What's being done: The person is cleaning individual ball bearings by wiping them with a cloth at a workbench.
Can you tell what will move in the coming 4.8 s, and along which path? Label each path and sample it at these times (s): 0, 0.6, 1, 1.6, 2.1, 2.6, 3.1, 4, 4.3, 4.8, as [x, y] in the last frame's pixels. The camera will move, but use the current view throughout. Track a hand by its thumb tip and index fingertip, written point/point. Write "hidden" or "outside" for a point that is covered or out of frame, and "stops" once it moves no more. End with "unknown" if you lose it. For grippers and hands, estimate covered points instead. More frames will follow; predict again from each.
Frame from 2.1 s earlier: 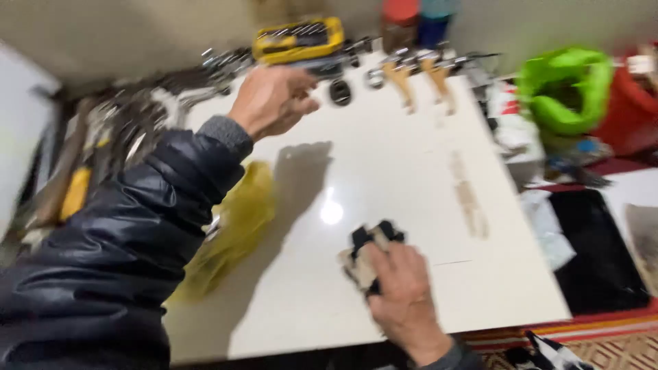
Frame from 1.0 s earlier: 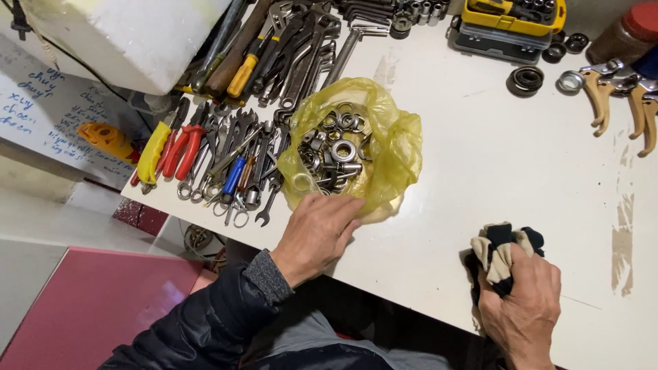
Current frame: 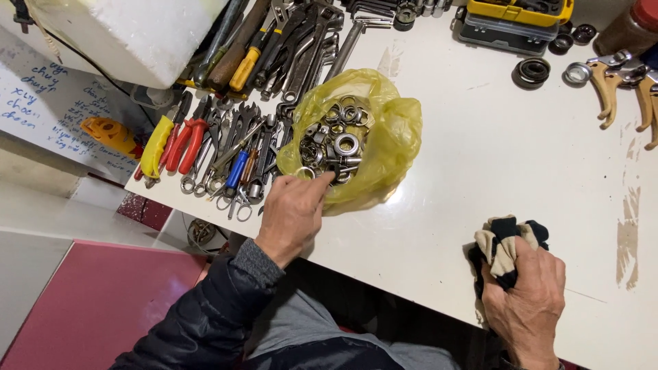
black and beige striped cloth: [508, 249] [509, 250] [508, 249] [510, 250] [509, 250] [525, 257] [454, 252] [477, 251] [465, 244] [479, 257]
small black ring bearing: [331, 168] [331, 168] [331, 172] [329, 172] [313, 168] [438, 239] [439, 239] [442, 240] [448, 239] [458, 238]
left hand: [327, 195]/[333, 176] [324, 165]/[325, 147] [340, 182]/[329, 158] [338, 180]/[334, 159] [322, 175]/[314, 151] [425, 215]/[448, 227] [435, 220]/[450, 236] [435, 236]/[445, 229] [438, 245]/[452, 229] [453, 245]/[459, 223]
right hand: [482, 252]/[509, 240] [484, 250]/[506, 238] [489, 258]/[509, 239] [491, 258]/[510, 239] [494, 257]/[510, 243] [510, 264]/[533, 254] [442, 270]/[455, 248] [477, 250]/[488, 232] [453, 257]/[470, 230] [497, 237]/[492, 218]

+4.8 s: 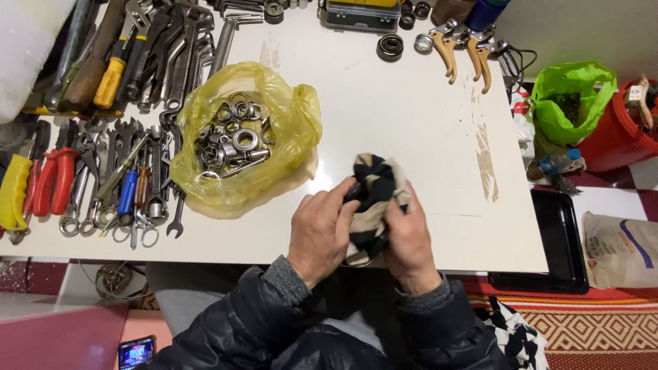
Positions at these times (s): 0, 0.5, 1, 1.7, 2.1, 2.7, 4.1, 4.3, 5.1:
black and beige striped cloth: [374, 203] [379, 203] [369, 205] [372, 200] [377, 209] [373, 198] [381, 214] [385, 198] [379, 216]
small black ring bearing: [353, 192] [359, 197] hidden hidden [361, 198] hidden [363, 202] hidden hidden
left hand: [353, 201]/[354, 180] [363, 206]/[362, 185] [351, 207]/[357, 187] [353, 206]/[358, 190] [362, 209]/[365, 188] [349, 208]/[359, 192] [373, 210]/[371, 194] [366, 208]/[372, 200] [364, 209]/[370, 191]
right hand: [382, 182]/[376, 168] [384, 176]/[379, 168] [370, 198]/[369, 171] [372, 203]/[370, 179] [385, 180]/[374, 173] [366, 211]/[374, 186] [382, 182]/[373, 174] [377, 205]/[390, 195] [384, 196]/[381, 179]

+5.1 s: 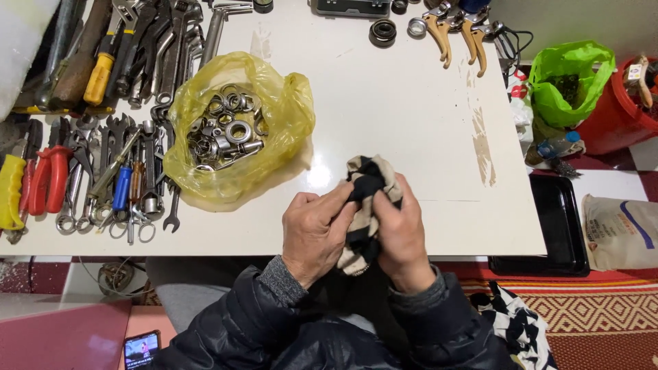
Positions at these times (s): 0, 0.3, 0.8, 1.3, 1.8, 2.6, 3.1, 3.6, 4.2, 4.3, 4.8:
black and beige striped cloth: [367, 208] [371, 210] [371, 200] [367, 209] [371, 194] [382, 204] [377, 200] [364, 215] [359, 232] [379, 218] [370, 224]
small black ring bearing: hidden hidden hidden hidden hidden [356, 195] [353, 193] [348, 193] [343, 193] [338, 197] [351, 190]
left hand: [352, 201]/[358, 183] [360, 204]/[360, 183] [353, 205]/[359, 187] [356, 202]/[363, 187] [348, 206]/[362, 192] [358, 206]/[361, 183] [345, 198]/[353, 181] [351, 197]/[359, 177] [343, 197]/[350, 182] [335, 192]/[341, 179] [355, 195]/[351, 173]
right hand: [372, 187]/[369, 170] [368, 183]/[363, 174] [369, 195]/[371, 173] [371, 186]/[363, 165] [367, 206]/[373, 182] [393, 182]/[380, 173] [376, 212]/[392, 162] [366, 220]/[357, 199] [371, 229]/[363, 197] [385, 223]/[386, 182] [376, 223]/[364, 188]

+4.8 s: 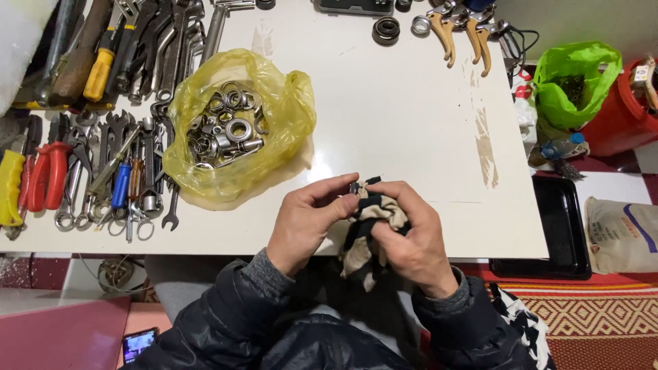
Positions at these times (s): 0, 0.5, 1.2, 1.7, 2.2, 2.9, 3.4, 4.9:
black and beige striped cloth: [372, 224] [371, 218] [401, 200] [393, 196] [388, 202] [393, 190] [369, 197] [372, 205]
left hand: [358, 195]/[354, 173] [357, 190]/[365, 198] [335, 183]/[354, 176] [336, 180]/[358, 182] [353, 196]/[364, 188] [350, 191]/[352, 171] [361, 201]/[362, 176] [355, 202]/[360, 182]
right hand: [378, 223]/[367, 188] [378, 222]/[362, 197] [412, 192]/[422, 153] [403, 196]/[397, 157] [400, 198]/[394, 158] [417, 166]/[415, 144] [376, 191]/[375, 161] [379, 199]/[374, 170]

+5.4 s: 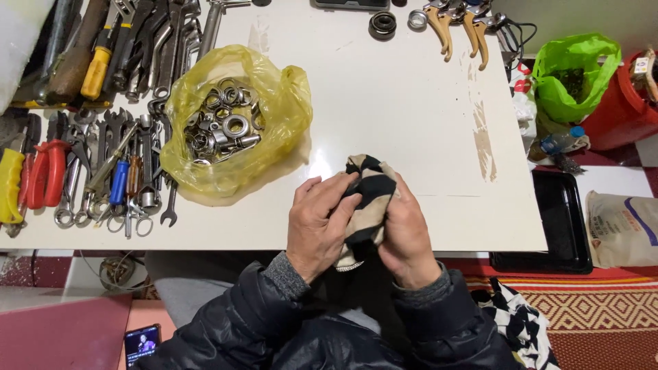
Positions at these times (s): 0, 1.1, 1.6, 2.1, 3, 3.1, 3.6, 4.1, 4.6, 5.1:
black and beige striped cloth: [368, 206] [370, 202] [361, 203] [367, 203] [367, 216] [367, 213] [372, 218] [391, 198] [396, 184] [371, 160]
small black ring bearing: hidden [343, 181] hidden hidden hidden hidden [351, 194] [344, 185] [321, 178] [300, 182]
left hand: [356, 194]/[355, 172] [337, 181]/[339, 159] [338, 176]/[339, 164] [343, 179]/[350, 168] [352, 185]/[353, 179] [350, 182]/[356, 193] [358, 200]/[356, 176] [330, 179]/[350, 173] [306, 168]/[326, 171] [282, 176]/[304, 171]
right hand: [370, 185]/[364, 161] [379, 196]/[403, 150] [361, 211]/[364, 169] [367, 209]/[370, 179] [368, 213]/[356, 191] [373, 217]/[359, 195] [375, 211]/[361, 188] [397, 201]/[396, 164] [410, 183]/[411, 148] [367, 173]/[342, 148]

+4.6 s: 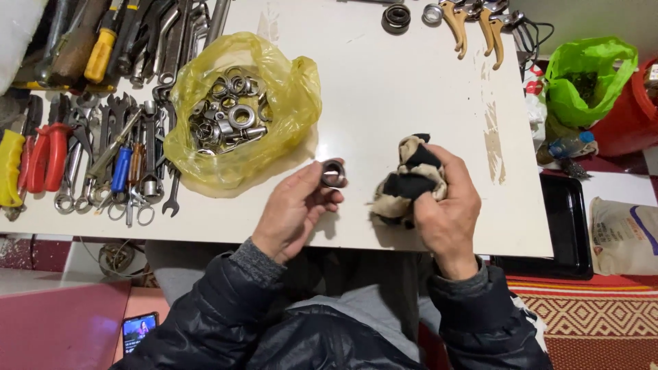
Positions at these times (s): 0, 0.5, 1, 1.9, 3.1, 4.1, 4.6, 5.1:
black and beige striped cloth: [409, 183] [383, 157] [441, 142] [432, 156] [366, 184] [405, 175] [407, 195] [382, 204]
small black ring bearing: [332, 174] [310, 177] [341, 174] [338, 171] hidden hidden [359, 186] hidden
left hand: [317, 163]/[337, 166] [293, 170]/[315, 166] [329, 167]/[342, 160] [326, 162]/[345, 154] [361, 161]/[365, 166] [377, 169]/[384, 153] [356, 168]/[381, 165] [362, 169]/[369, 165]
right hand: [424, 183]/[427, 147] [377, 170]/[353, 144] [465, 157]/[459, 109] [458, 149]/[451, 122] [403, 213]/[386, 158] [431, 170]/[430, 158] [411, 172]/[428, 141] [372, 196]/[371, 169]

